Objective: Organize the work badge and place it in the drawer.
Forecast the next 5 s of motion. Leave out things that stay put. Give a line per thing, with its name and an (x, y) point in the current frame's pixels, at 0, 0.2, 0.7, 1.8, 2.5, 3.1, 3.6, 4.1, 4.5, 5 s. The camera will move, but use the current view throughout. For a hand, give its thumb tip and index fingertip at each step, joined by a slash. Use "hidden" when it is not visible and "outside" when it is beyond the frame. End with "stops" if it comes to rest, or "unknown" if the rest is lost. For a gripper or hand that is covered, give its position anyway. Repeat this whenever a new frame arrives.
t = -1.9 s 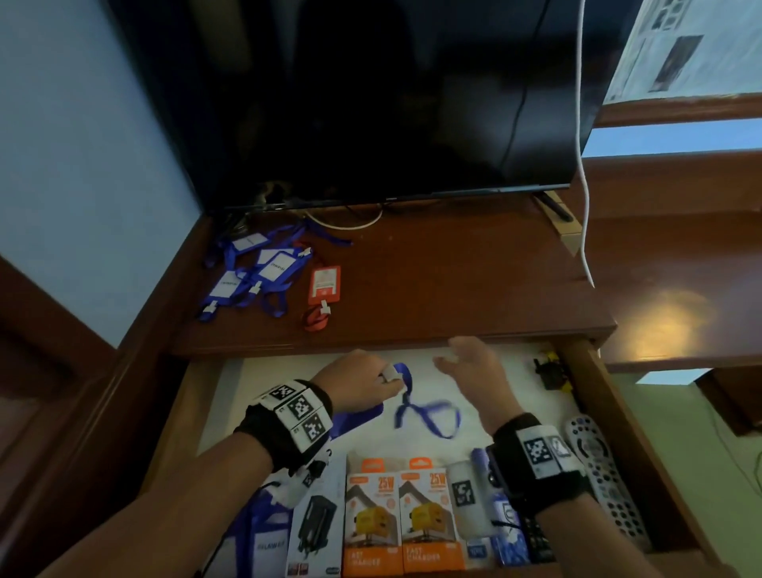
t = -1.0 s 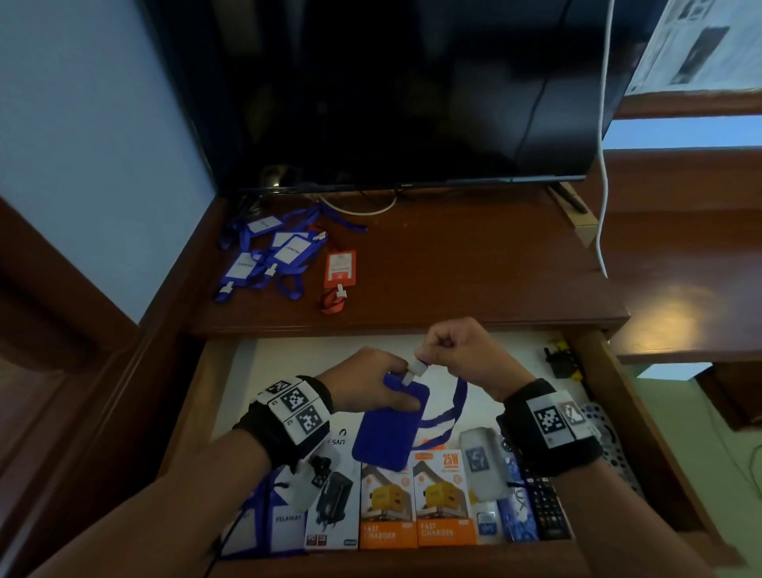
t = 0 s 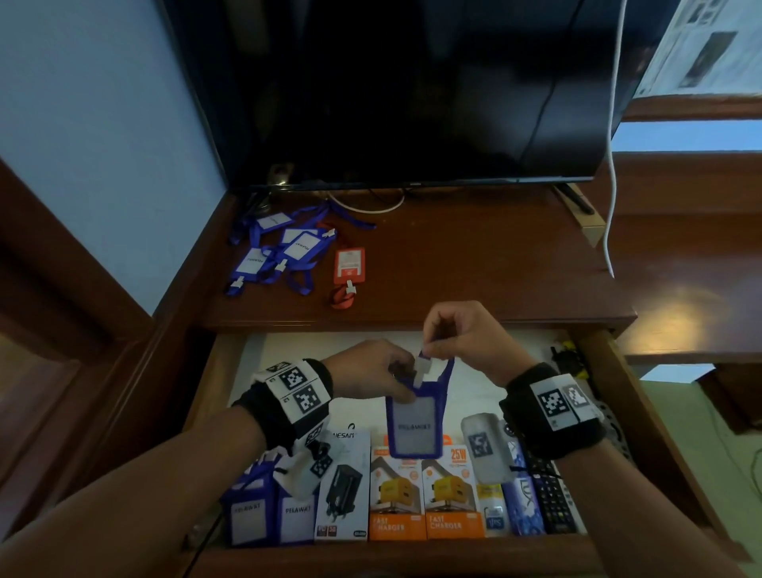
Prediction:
blue work badge with lanyard: (416, 422) (402, 439) (379, 398) (365, 339) (394, 332) (389, 298) (380, 322) (395, 367) (392, 299) (358, 347)
left hand: (417, 395)/(415, 387) (409, 408)/(410, 399) (390, 387)/(388, 381) (370, 332)/(377, 328) (378, 350)/(386, 316) (364, 324)/(365, 325) (383, 346)/(372, 351) (377, 384)/(380, 375) (370, 327)/(377, 319) (362, 367)/(356, 366)
right hand: (425, 347)/(428, 343) (426, 363)/(419, 353) (430, 356)/(428, 363) (401, 309)/(403, 340) (397, 340)/(401, 352) (407, 326)/(412, 349) (389, 325)/(389, 342) (394, 348)/(408, 363) (395, 346)/(403, 356) (369, 368)/(379, 387)

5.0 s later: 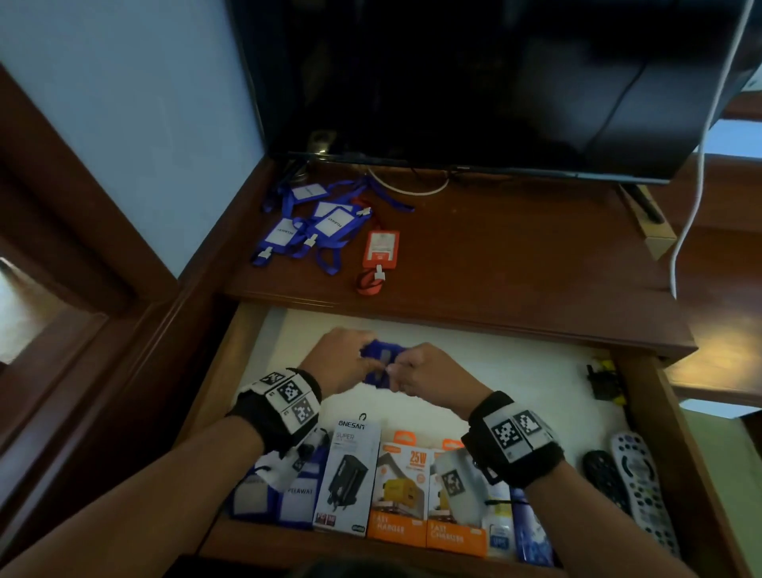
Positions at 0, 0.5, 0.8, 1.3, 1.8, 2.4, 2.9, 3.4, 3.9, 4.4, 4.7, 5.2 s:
blue work badge with lanyard: (382, 362) (364, 395) (329, 342) (266, 346) (236, 442) (272, 445) (282, 465) stops
red work badge with lanyard: (381, 248) (381, 248) (381, 248) (381, 248) (381, 248) (384, 245) (389, 257) (352, 252) (359, 260) (364, 241) (363, 247) (363, 286)
left hand: (381, 364)/(375, 362) (338, 379)/(347, 372) (317, 344)/(329, 329) (270, 356)/(278, 342) (272, 437)/(261, 434) (308, 456)/(295, 442) (322, 389)/(326, 371) (366, 264)/(353, 208) (365, 237)/(365, 223) (360, 213)/(360, 200) (355, 222)/(349, 197) (350, 228)/(354, 235)
right hand: (389, 368)/(397, 391) (371, 361)/(375, 386) (345, 345)/(342, 358) (318, 342)/(309, 347) (366, 264)/(403, 262) (371, 262)/(405, 260) (398, 277)/(400, 272) (360, 263)/(360, 254) (414, 227)/(405, 247) (366, 221)/(365, 224) (358, 245)/(351, 246) (359, 276)/(352, 273)

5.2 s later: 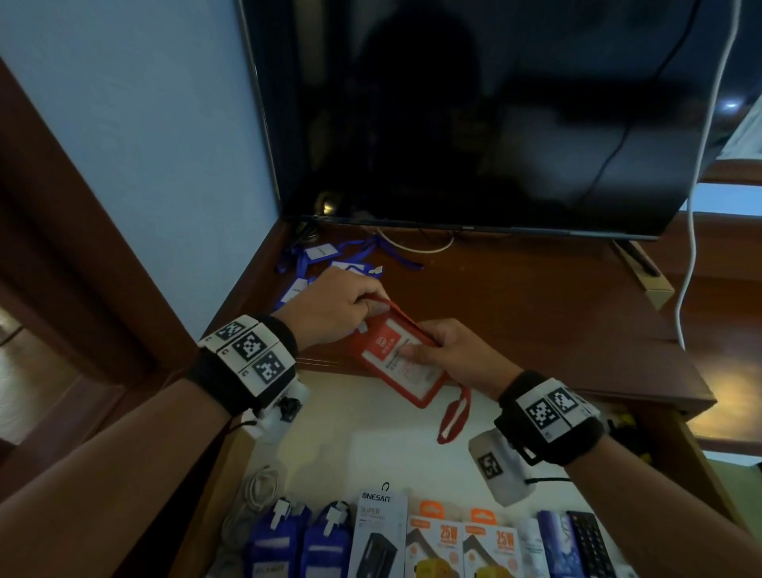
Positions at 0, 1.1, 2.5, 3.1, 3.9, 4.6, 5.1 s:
red work badge with lanyard: (399, 355) (388, 350) (389, 344) (395, 385) (379, 320) (388, 431) (384, 352)
left hand: (388, 300)/(391, 307) (376, 350)/(380, 339) (363, 345)/(363, 332) (375, 380)/(371, 368) (349, 329)/(356, 320) (361, 418)/(363, 417) (347, 354)/(360, 332)
right hand: (399, 348)/(392, 345) (418, 350)/(409, 353) (402, 353)/(399, 367) (386, 372)/(395, 386) (385, 358)/(396, 383) (379, 384)/(395, 402) (376, 327)/(370, 355)

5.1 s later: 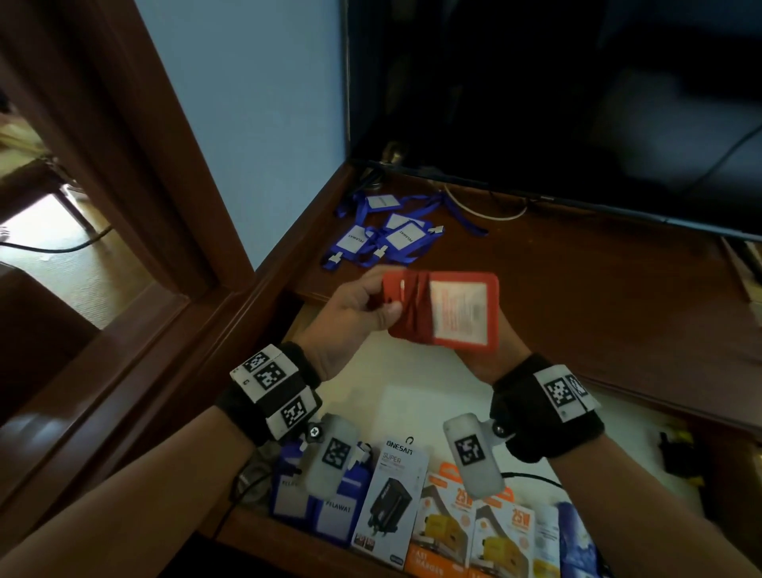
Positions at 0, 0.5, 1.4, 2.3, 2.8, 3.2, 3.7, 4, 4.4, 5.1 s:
red work badge with lanyard: (442, 309) (391, 289) (290, 461) (297, 488) stops
blue work badge with lanyard: (354, 240) (354, 240) (354, 240) (353, 263) (352, 279) (374, 310) (451, 336) (477, 336) (469, 371) (458, 368)
left hand: (402, 304)/(417, 285) (359, 295)/(371, 279) (295, 423)/(288, 426) (315, 442)/(307, 443) (316, 407)/(327, 377) (361, 341)/(356, 296) (471, 367)/(460, 292) (483, 351)/(501, 304) (496, 368)/(506, 347) (492, 374)/(496, 369)
right hand: (436, 282)/(427, 309) (384, 287)/(378, 302) (326, 282)/(332, 256) (352, 312)/(349, 299) (355, 294)/(359, 295) (395, 277)/(398, 280) (506, 298)/(499, 305) (550, 308)/(550, 311) (583, 322)/(582, 315) (517, 327)/(499, 354)

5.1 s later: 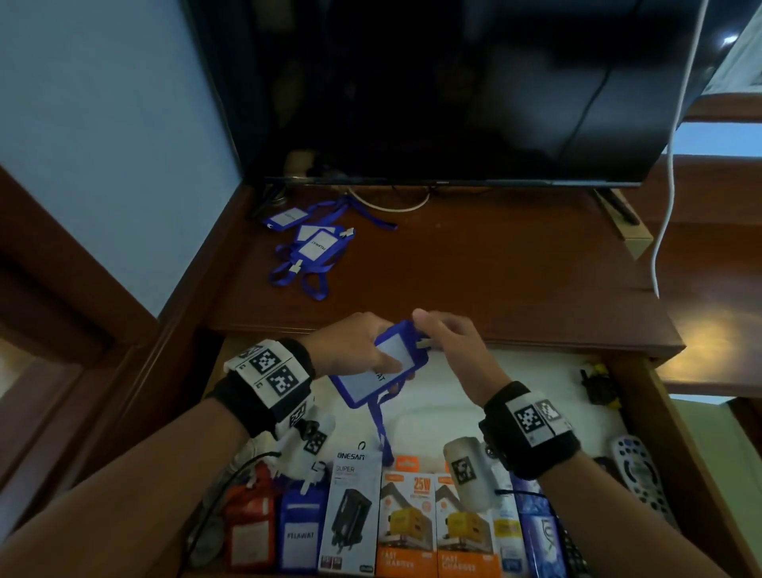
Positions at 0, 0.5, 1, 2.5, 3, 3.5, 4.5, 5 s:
blue work badge with lanyard: (379, 365) (368, 346) (364, 358) (366, 364) (358, 303) (368, 351) (365, 331) (357, 373)
left hand: (404, 363)/(408, 357) (389, 340)/(401, 316) (390, 351)/(385, 355) (343, 351)/(350, 350) (337, 312)/(342, 313) (359, 349)/(342, 362) (345, 338)/(350, 332) (351, 371)/(343, 376)
right hand: (413, 314)/(409, 343) (429, 325)/(439, 346) (398, 344)/(416, 360) (367, 346)/(371, 358) (371, 346)/(382, 369) (368, 363)/(382, 385) (373, 357)/(378, 375) (364, 393)/(369, 412)

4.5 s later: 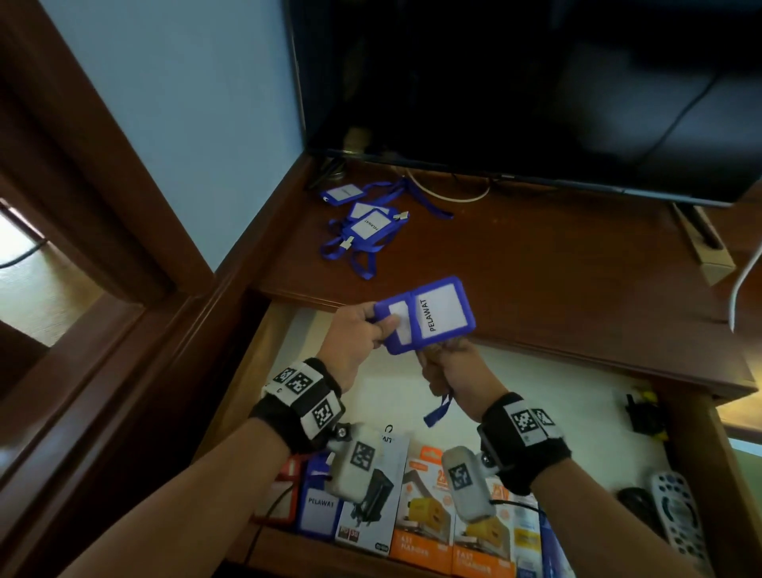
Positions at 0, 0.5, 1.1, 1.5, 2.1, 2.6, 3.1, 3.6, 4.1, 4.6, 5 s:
blue work badge with lanyard: (425, 316) (410, 357) (405, 372) (372, 320) (304, 351) (291, 442) (304, 466) (303, 489) (320, 484) stops
blue work badge with lanyard: (370, 224) (370, 224) (370, 224) (370, 224) (370, 224) (370, 224) (366, 227) (353, 260) (392, 324) (407, 398) (409, 399)
blue work badge with lanyard: (362, 211) (362, 211) (362, 211) (362, 211) (362, 211) (362, 211) (358, 214) (390, 259) (424, 290) (478, 301) (486, 293)
left hand: (396, 320)/(403, 314) (396, 354)/(388, 357) (378, 348)/(385, 350) (359, 316)/(373, 307) (304, 355)/(311, 349) (323, 445)/(301, 435) (339, 462)/(323, 450) (333, 474)/(332, 447) (390, 331)/(382, 291) (494, 348)/(499, 283) (484, 340)/(474, 278)
right hand: (421, 343)/(426, 362) (409, 377)/(412, 397) (405, 339)/(410, 362) (395, 303)/(375, 316) (331, 338)/(329, 345) (353, 256)/(352, 248) (339, 271)/(344, 267) (391, 230)/(390, 237) (445, 240)/(445, 245) (515, 248)/(520, 260) (581, 247)/(618, 272)

